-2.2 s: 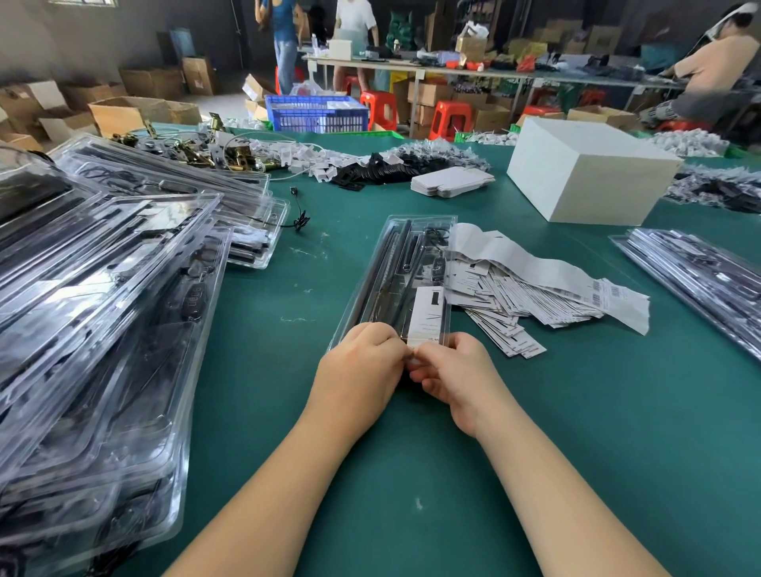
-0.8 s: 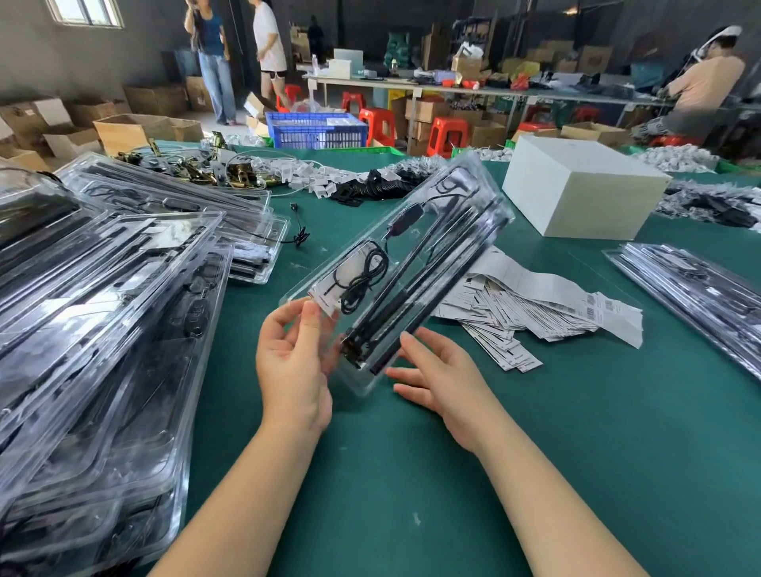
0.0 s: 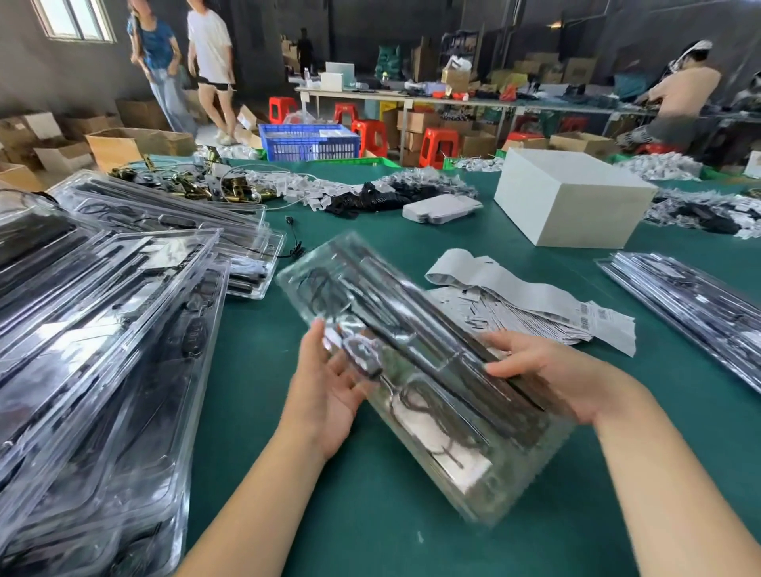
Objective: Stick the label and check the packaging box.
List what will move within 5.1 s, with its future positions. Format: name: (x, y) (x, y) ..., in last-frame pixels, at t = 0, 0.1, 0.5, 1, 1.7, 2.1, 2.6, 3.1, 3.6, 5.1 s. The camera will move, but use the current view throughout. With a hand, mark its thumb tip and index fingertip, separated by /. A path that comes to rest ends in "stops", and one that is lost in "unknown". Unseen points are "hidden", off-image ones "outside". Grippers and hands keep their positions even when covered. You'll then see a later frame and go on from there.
clear blister pack with black rods and cable: (422, 369) (430, 398) (424, 361) (437, 357) (435, 367) (432, 387) stops
white barcode label strip: (529, 293) (529, 293) (529, 293) (520, 284) (409, 243) (384, 324) (379, 302) (387, 319) (389, 327) (385, 332)
left hand: (323, 319)/(351, 321) (288, 318)/(312, 316) (297, 341)/(266, 331) (314, 351)/(282, 344) (413, 348)/(386, 317) (363, 312)/(369, 307) (432, 332)/(430, 309) (412, 342)/(408, 318) stops
right hand: (488, 379)/(458, 352) (507, 384)/(466, 355) (489, 326)/(487, 324) (489, 299)/(510, 279) (451, 260)/(448, 250) (414, 355)/(418, 318) (421, 359)/(419, 344) (424, 352)/(432, 324) (421, 357)/(427, 343) (424, 343)/(425, 337)

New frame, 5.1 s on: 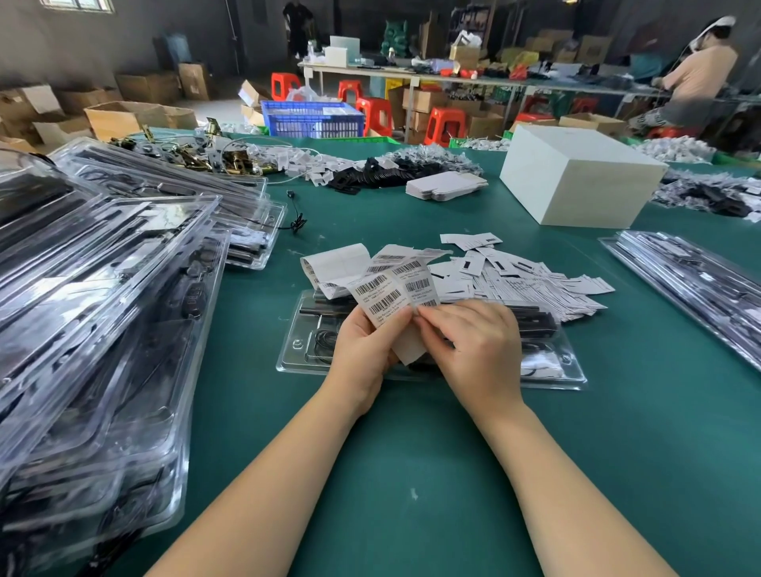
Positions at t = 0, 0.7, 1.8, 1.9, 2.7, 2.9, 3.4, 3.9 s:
white barcode label strip: (383, 285) (390, 295) (388, 298) stops
right hand: (425, 314)/(425, 309) (440, 315)/(446, 304) (422, 321)/(431, 316) (422, 321)/(429, 317) (444, 315)/(446, 315) (430, 320)/(445, 306) (429, 322)/(432, 322) (438, 323)/(440, 324)

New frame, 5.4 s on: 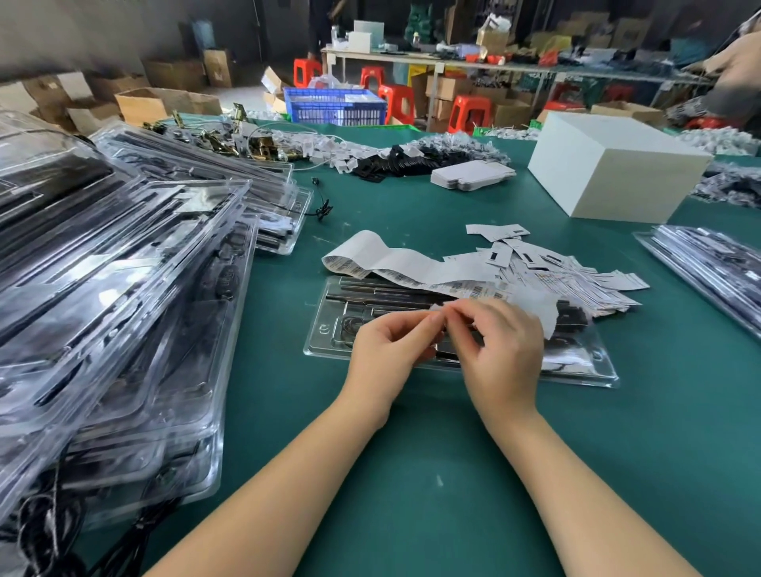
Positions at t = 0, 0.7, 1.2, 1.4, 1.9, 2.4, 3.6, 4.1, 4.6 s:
clear blister pack with black rods and cable: (452, 337) (452, 337) (452, 337) (452, 337) (460, 334) (480, 339) stops
small barcode sticker: (436, 308) (439, 312) (441, 304) (416, 296) (381, 293) (427, 328) (424, 321) (423, 318) (433, 317)
left hand: (442, 317)/(451, 317) (429, 311)/(434, 322) (429, 312)/(435, 326) (407, 298)/(415, 309) (367, 294)/(370, 311) (418, 317)/(412, 328) (409, 311)/(407, 319) (408, 309)/(401, 321) (416, 317)/(413, 328)
right hand: (452, 304)/(452, 305) (437, 311)/(441, 315) (436, 313)/(441, 316) (430, 321)/(439, 301) (441, 334)/(442, 342) (440, 316)/(451, 308) (442, 318)/(444, 324) (445, 318)/(447, 324) (453, 309)/(453, 309)

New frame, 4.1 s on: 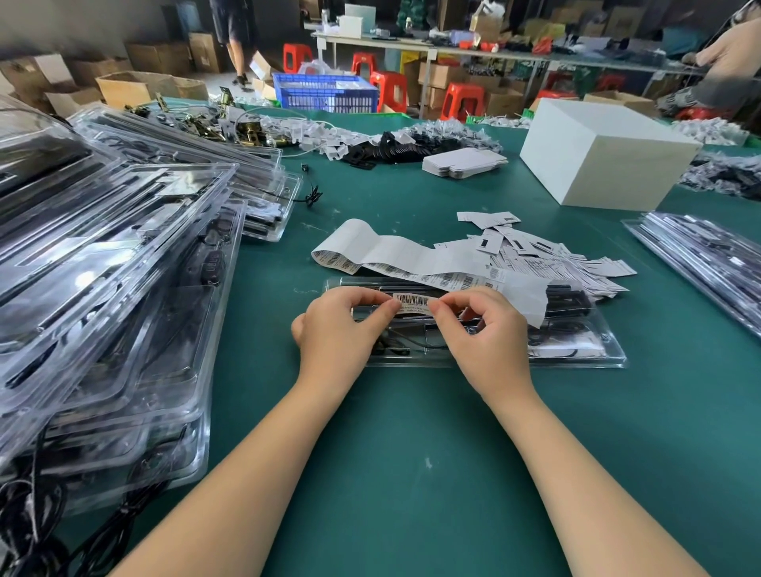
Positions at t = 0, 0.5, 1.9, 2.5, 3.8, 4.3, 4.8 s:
clear blister pack with black rods and cable: (468, 324) (468, 324) (492, 326) stops
small barcode sticker: (413, 303) (423, 302) (372, 273) (411, 297) (412, 327) stops
left hand: (397, 295)/(390, 307) (405, 302)/(402, 314) (362, 276)/(363, 284) (396, 296)/(393, 302) (395, 322)/(390, 332) (392, 324)/(382, 331) (400, 335)/(406, 327)
right hand: (434, 304)/(436, 310) (442, 294)/(442, 294) (387, 358)/(372, 327) (432, 294)/(443, 289) (429, 319)/(437, 334) (426, 324)/(442, 329) (419, 343)/(413, 321)

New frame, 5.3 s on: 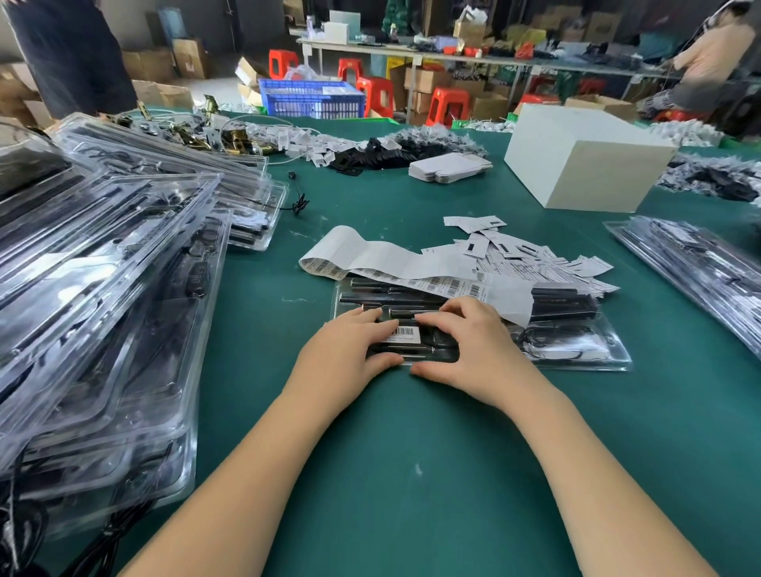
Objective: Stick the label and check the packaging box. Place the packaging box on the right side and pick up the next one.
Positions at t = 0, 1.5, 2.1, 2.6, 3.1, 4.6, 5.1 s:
clear blister pack with black rods and cable: (480, 326) (540, 109) hidden hidden (696, 254) (680, 264) (680, 264)
small barcode sticker: (403, 334) hidden hidden hidden (634, 217) (615, 229) (615, 229)
left hand: (400, 352)/(398, 319) (345, 276)/(279, 223) (358, 315)/(324, 260) (358, 316)/(329, 267) (357, 315)/(335, 272) unknown
right hand: (409, 364)/(416, 311) (702, 153)/(680, 154) unknown

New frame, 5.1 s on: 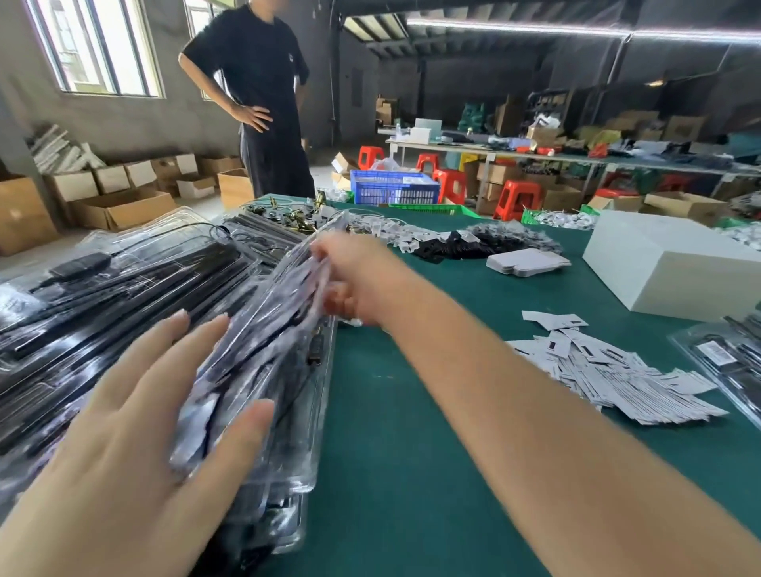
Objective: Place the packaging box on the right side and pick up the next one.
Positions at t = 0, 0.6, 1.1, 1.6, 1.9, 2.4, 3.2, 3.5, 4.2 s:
clear blister pack with black rods and cable: hidden hidden (545, 335) (481, 309) (469, 331) (463, 337) (456, 350) stops

